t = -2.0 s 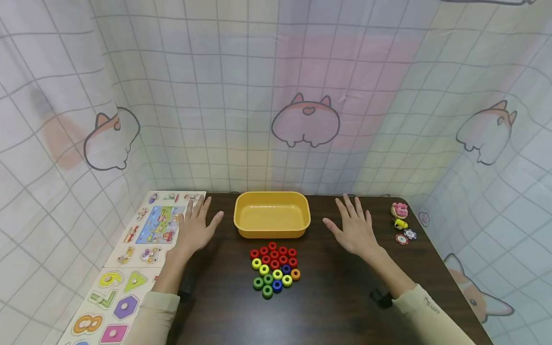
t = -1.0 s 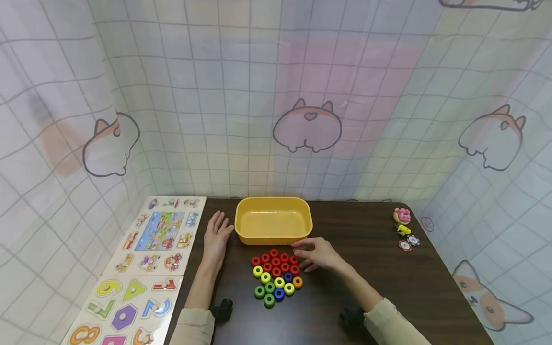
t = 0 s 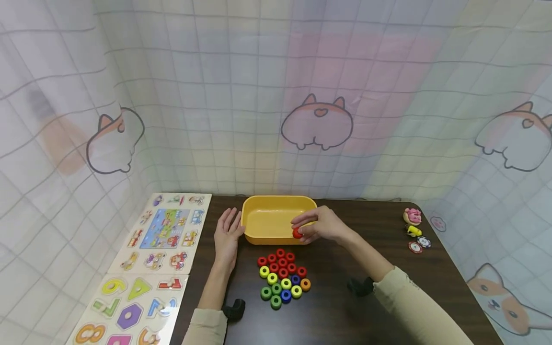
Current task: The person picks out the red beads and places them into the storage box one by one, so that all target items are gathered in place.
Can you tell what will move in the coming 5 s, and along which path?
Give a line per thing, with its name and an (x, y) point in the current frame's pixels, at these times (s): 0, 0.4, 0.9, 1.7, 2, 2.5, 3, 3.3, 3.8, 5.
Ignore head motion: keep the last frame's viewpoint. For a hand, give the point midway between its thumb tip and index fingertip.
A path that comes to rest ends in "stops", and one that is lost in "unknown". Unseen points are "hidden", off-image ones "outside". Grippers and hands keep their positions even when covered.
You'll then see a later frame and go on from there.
red bead: (298, 233) (278, 211) (260, 214) (255, 215) stops
red bead: (302, 272) (302, 272) (302, 272) (302, 272) (302, 272) (303, 274) (292, 238) (280, 217) (265, 214) (264, 214)
right hand: (295, 225) (276, 203) (259, 207) (270, 217) (289, 247) (300, 266) (290, 230) (278, 210) (264, 208) (289, 253)

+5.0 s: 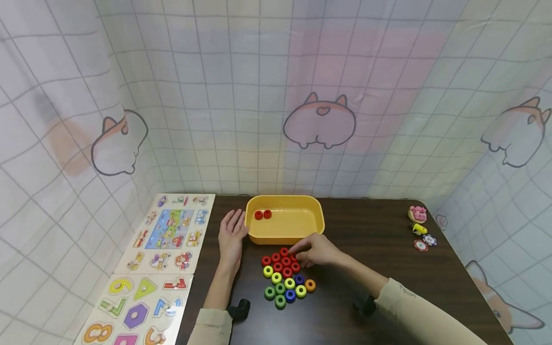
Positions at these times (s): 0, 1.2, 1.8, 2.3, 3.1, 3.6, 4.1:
red bead: (294, 257) (282, 223) (276, 214) stops
red bead: (295, 267) (295, 267) (295, 267) (295, 267) (294, 270) (294, 262) (289, 214)
right hand: (293, 252) (281, 217) (275, 209) (282, 213) (292, 260) (291, 252) (287, 208)

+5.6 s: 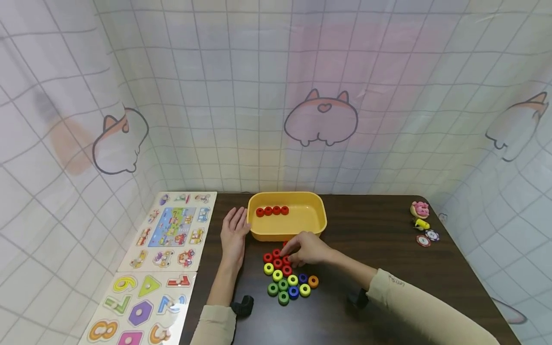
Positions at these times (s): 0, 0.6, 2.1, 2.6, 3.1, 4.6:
red bead: (286, 260) (287, 241) (292, 210) stops
red bead: (287, 270) (287, 270) (287, 270) (286, 272) (283, 247) (257, 225)
right hand: (284, 254) (284, 232) (286, 241) (284, 265) (280, 239) (273, 236)

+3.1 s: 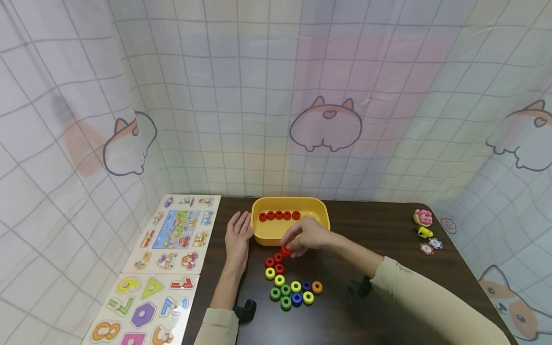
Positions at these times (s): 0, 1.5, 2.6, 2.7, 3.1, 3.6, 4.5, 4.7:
red bead: (286, 251) (261, 229) stops
red bead: (279, 268) (279, 268) (274, 235) (272, 224) stops
red bead: (278, 258) (278, 258) (278, 258) (278, 258) (278, 258) (278, 258) (279, 255) (278, 235)
right hand: (284, 243) (277, 239) (272, 228) (271, 219) (268, 220) (271, 229) (276, 246) (276, 228)

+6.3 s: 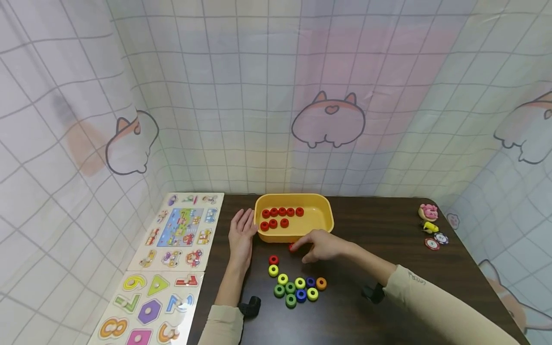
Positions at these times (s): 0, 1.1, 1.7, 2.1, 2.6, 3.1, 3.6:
red bead: (293, 247) (292, 229) (293, 223) stops
red bead: (273, 260) (273, 260) (273, 260) (273, 260) (274, 260) (278, 251) (302, 215)
right hand: (296, 253) (289, 221) (291, 215) (284, 219) (270, 254) (275, 242) (299, 208)

